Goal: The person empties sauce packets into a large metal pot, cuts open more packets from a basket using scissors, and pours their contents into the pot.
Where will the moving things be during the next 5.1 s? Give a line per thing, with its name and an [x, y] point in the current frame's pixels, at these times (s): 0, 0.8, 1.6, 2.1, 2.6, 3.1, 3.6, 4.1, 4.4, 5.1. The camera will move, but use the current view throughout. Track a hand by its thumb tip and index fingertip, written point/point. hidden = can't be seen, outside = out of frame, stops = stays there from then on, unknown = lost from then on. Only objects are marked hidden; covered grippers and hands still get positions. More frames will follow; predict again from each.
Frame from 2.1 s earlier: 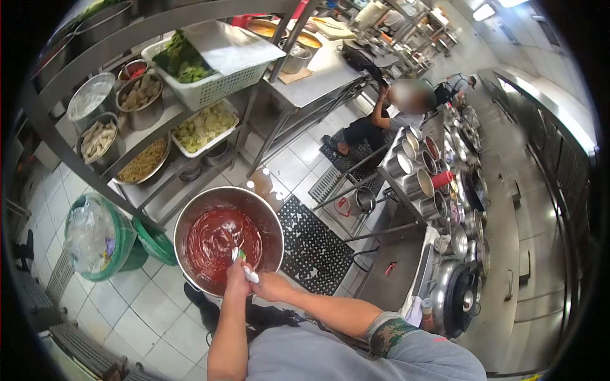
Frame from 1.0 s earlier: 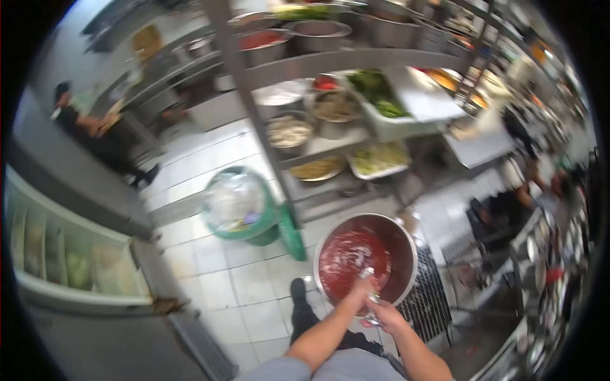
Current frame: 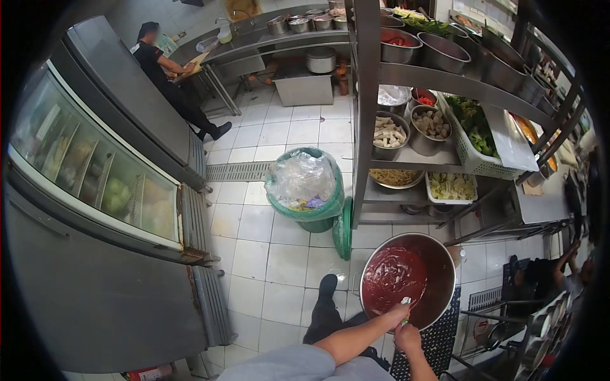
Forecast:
left hand: [408, 304]/[410, 311] [415, 298]/[414, 308] [410, 303]/[408, 312] [417, 299]/[416, 305] [409, 291]/[412, 299] [406, 312]/[405, 313] [414, 292]/[415, 304] [416, 296]/[417, 305] [421, 287]/[422, 299] [415, 293]/[416, 303]
right hand: [399, 326]/[404, 332] [398, 327]/[397, 336] [400, 327]/[405, 328] [405, 320]/[398, 325] [402, 319]/[391, 324] [402, 320]/[396, 316] [399, 328]/[407, 330] [408, 324]/[396, 327] [422, 320]/[408, 323] [414, 321]/[403, 328]

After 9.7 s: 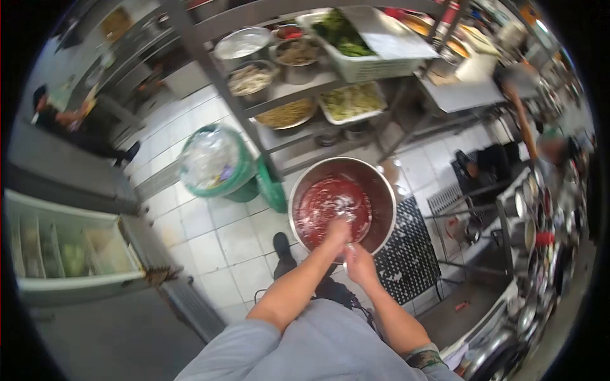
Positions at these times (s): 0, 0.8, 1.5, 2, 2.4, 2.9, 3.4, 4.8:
silver foil sauce packet: [345, 238] [180, 183] hidden hidden hidden hidden hidden hidden
left hand: [346, 215]/[347, 222] [187, 251]/[192, 251] [234, 207]/[243, 204] [324, 356]/[330, 348] outside outside outside outside
right hand: [348, 250]/[348, 252] [206, 178]/[215, 181] [310, 337]/[318, 329] outside outside outside outside outside

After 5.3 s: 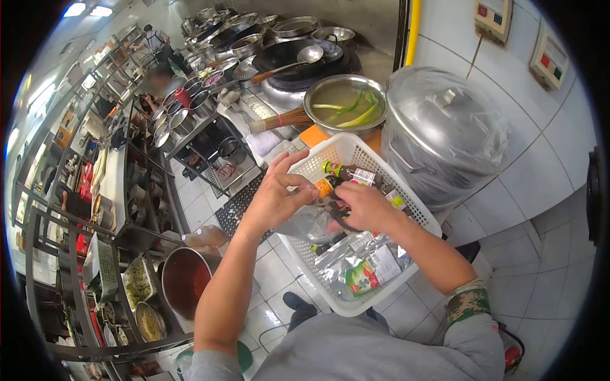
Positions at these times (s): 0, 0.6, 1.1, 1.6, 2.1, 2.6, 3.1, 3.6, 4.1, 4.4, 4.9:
silver foil sauce packet: [307, 219] [303, 215] [303, 214] [303, 217] [310, 207] [285, 186] [208, 294] [198, 299] [203, 284] [189, 279] [197, 284]
black-handled scissors: [335, 204] [325, 204] [319, 197] [352, 205] hidden hidden hidden hidden hidden hidden hidden
small foil packet corner: hidden hidden hidden [292, 177] [238, 178] [175, 361] hidden hidden hidden hidden hidden
left hand: [313, 195]/[313, 190] [298, 188]/[298, 184] [289, 174]/[292, 175] [282, 170]/[286, 176] [238, 181]/[246, 182] [177, 365]/[178, 365] [170, 338]/[163, 319] [179, 306]/[183, 299] [185, 296]/[188, 288] [187, 303]/[194, 295] [173, 300]/[180, 286]
right hand: [330, 226]/[349, 205] [319, 225]/[340, 203] [318, 224]/[339, 204] [365, 214]/[366, 205] [309, 206]/[305, 203] [263, 184]/[253, 178] [165, 291]/[168, 291] [172, 302]/[178, 298] [179, 284]/[180, 284] [163, 281]/[166, 284] [169, 286]/[174, 287]

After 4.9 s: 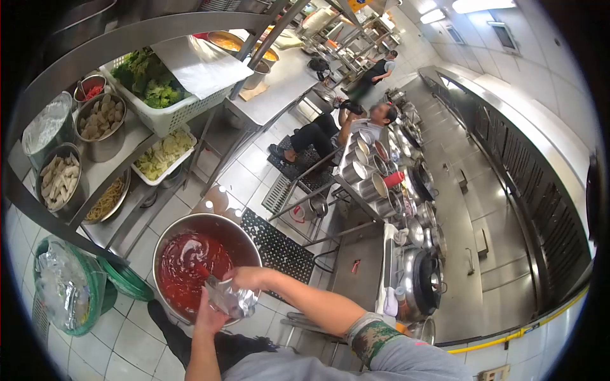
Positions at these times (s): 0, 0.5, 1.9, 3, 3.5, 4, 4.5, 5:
silver foil sauce packet: [230, 296] [230, 301] [229, 313] [226, 297] [230, 302] [237, 303] [232, 300] [226, 298]
left hand: [200, 287]/[226, 287] [214, 282]/[226, 281] [219, 289]/[225, 294] [223, 286]/[229, 288] [223, 288]/[231, 292] [219, 281]/[226, 284] [220, 282]/[227, 288] [215, 285]/[224, 289]
right hand: [235, 291]/[225, 284] [214, 281]/[221, 287] [224, 314]/[229, 309] [232, 312]/[235, 312] [229, 311]/[234, 316] [237, 299]/[234, 307] [228, 302]/[236, 311] [226, 304]/[236, 305]

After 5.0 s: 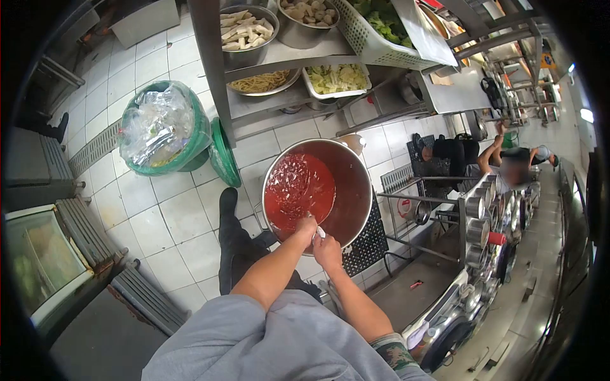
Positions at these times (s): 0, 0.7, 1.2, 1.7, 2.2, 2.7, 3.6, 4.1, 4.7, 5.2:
silver foil sauce packet: [317, 231] [321, 225] [317, 228] [313, 234] [315, 228] [316, 231] [320, 227] [327, 233] [183, 179] hidden
left hand: [315, 213]/[318, 222] [318, 215]/[322, 229] [313, 220]/[318, 228] [314, 221]/[318, 227] [315, 222]/[318, 225] [320, 219]/[324, 226] [320, 213]/[322, 222] [334, 212]/[330, 216] [180, 150]/[185, 161] [169, 160]/[177, 160]
right hand: [319, 235]/[323, 242] [321, 236]/[318, 247] [316, 240]/[316, 248] [313, 247]/[318, 252] [316, 242]/[320, 248] [313, 249]/[319, 253] [319, 244]/[320, 247] [319, 251]/[321, 252] [227, 247]/[257, 217] [268, 306]/[278, 299]

